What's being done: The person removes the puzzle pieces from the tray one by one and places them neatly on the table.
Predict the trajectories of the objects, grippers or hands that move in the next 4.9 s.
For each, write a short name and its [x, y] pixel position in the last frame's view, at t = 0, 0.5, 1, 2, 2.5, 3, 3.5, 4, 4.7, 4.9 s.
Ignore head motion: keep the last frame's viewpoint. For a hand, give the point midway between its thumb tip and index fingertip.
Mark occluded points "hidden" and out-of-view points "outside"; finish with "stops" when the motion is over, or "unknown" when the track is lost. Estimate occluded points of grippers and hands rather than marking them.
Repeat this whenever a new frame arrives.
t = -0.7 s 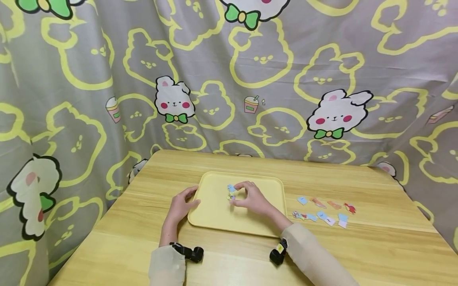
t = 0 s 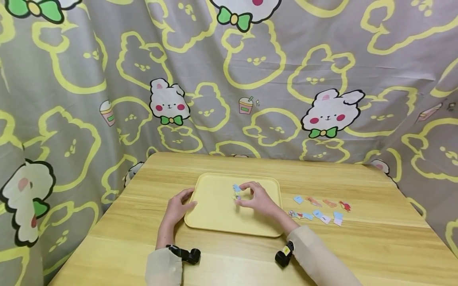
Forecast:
blue and green puzzle piece: [237, 193] [244, 193] [252, 192] [267, 192] [275, 193] [284, 195] [296, 198] [307, 202] [326, 207] [330, 208]
right hand: [237, 197] [245, 196] [252, 195] [267, 196] [276, 197] [287, 199] [298, 201] [311, 203] [331, 207] [335, 209]

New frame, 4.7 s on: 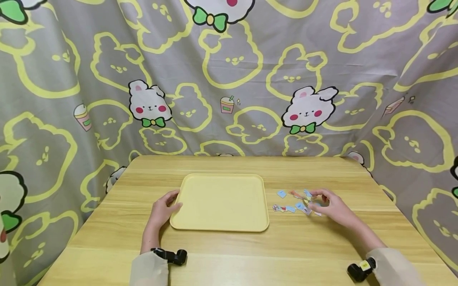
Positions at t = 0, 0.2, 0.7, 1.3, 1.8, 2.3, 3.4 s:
blue and green puzzle piece: [307, 199] [311, 200] [321, 205] [331, 208] [333, 210] [333, 211] hidden
right hand: [311, 200] [315, 201] [326, 207] [335, 211] [337, 214] [336, 215] unknown

